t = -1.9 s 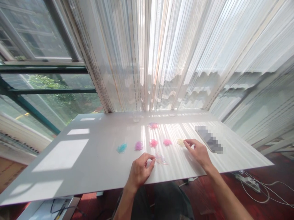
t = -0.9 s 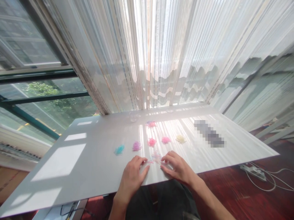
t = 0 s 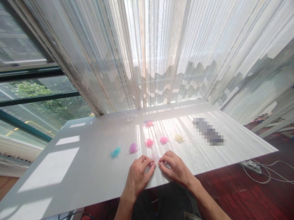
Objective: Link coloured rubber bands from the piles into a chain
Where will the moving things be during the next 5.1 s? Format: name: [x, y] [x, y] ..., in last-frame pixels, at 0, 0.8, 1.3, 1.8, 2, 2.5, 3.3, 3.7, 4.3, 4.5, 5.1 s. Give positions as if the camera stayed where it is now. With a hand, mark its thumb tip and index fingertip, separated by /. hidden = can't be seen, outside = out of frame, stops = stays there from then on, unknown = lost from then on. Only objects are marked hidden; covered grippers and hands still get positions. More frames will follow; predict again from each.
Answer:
small pink rubber band: hidden [152, 159] [152, 159] [153, 158] [152, 158] [151, 160] [153, 154] [155, 152] [162, 137] [162, 138] hidden
left hand: [153, 164]/[154, 163] [149, 162]/[151, 161] [148, 161]/[150, 160] [150, 162]/[150, 158] [150, 162]/[151, 158] [149, 161]/[150, 161] [151, 155]/[152, 156] [152, 152]/[154, 153] [161, 138]/[161, 139] [160, 138]/[160, 139] [148, 160]/[151, 159]
right hand: [160, 163]/[159, 165] [155, 162]/[153, 160] [156, 158]/[155, 160] [157, 157]/[155, 158] [156, 159]/[154, 159] [156, 159]/[153, 160] [159, 155]/[157, 155] [162, 152]/[159, 152] [173, 150]/[173, 142] [172, 149]/[172, 142] [162, 153]/[159, 152]

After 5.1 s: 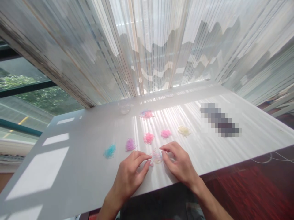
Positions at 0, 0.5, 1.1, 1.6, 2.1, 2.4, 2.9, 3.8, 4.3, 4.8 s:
left hand: [148, 161]/[152, 159] [145, 159]/[149, 153] [147, 156]/[150, 156] [148, 157]/[150, 157] [147, 159]/[150, 158] [147, 158]/[149, 156] [147, 160]/[150, 158] [144, 158]/[145, 158] stops
right hand: [164, 152]/[160, 151] [158, 160]/[154, 158] [156, 159]/[153, 158] [157, 158]/[154, 157] [156, 158]/[153, 157] [156, 157]/[153, 157] [157, 158]/[153, 158] [157, 159]/[154, 159] [154, 159]/[153, 161] [157, 155]/[155, 157]

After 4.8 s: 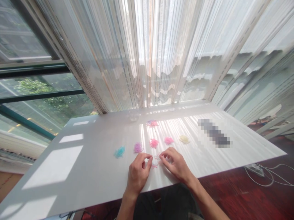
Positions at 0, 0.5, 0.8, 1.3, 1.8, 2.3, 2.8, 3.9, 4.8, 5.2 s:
small turquoise rubber band: [153, 157] [153, 156] [153, 157] [152, 157] [114, 153] [116, 153] hidden hidden hidden hidden
left hand: [150, 158]/[152, 159] [150, 159]/[152, 158] [151, 159]/[152, 159] [149, 159]/[151, 160] [114, 155]/[111, 155] [114, 154]/[112, 153] [157, 162]/[157, 157] [155, 162]/[158, 160] stops

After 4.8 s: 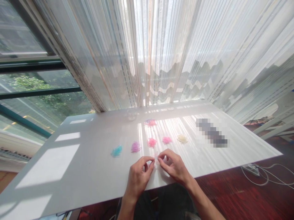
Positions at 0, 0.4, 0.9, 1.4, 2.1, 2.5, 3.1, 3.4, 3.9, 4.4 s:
small turquoise rubber band: [156, 159] [155, 159] [154, 159] [155, 159] [156, 160] [155, 159] [154, 159] [154, 159] [131, 159] [111, 153]
left hand: [153, 163]/[154, 161] [152, 162]/[154, 161] [152, 162]/[154, 161] [152, 162]/[154, 161] [153, 162]/[154, 161] [152, 161]/[154, 161] [152, 162]/[154, 161] [152, 162]/[153, 161] [129, 162]/[130, 161] [109, 155]/[109, 154]

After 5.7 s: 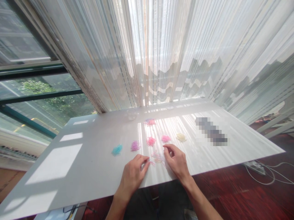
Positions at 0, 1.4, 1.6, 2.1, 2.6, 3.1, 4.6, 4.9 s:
left hand: [148, 162]/[149, 161] [145, 154]/[147, 153] [148, 156]/[149, 155] [144, 155]/[147, 153] [152, 158]/[154, 154] [152, 161]/[155, 159] stops
right hand: [166, 148]/[162, 148] [162, 151]/[159, 150] [156, 156]/[154, 153] [157, 156]/[155, 157] [159, 155]/[158, 155] [158, 158]/[156, 158] stops

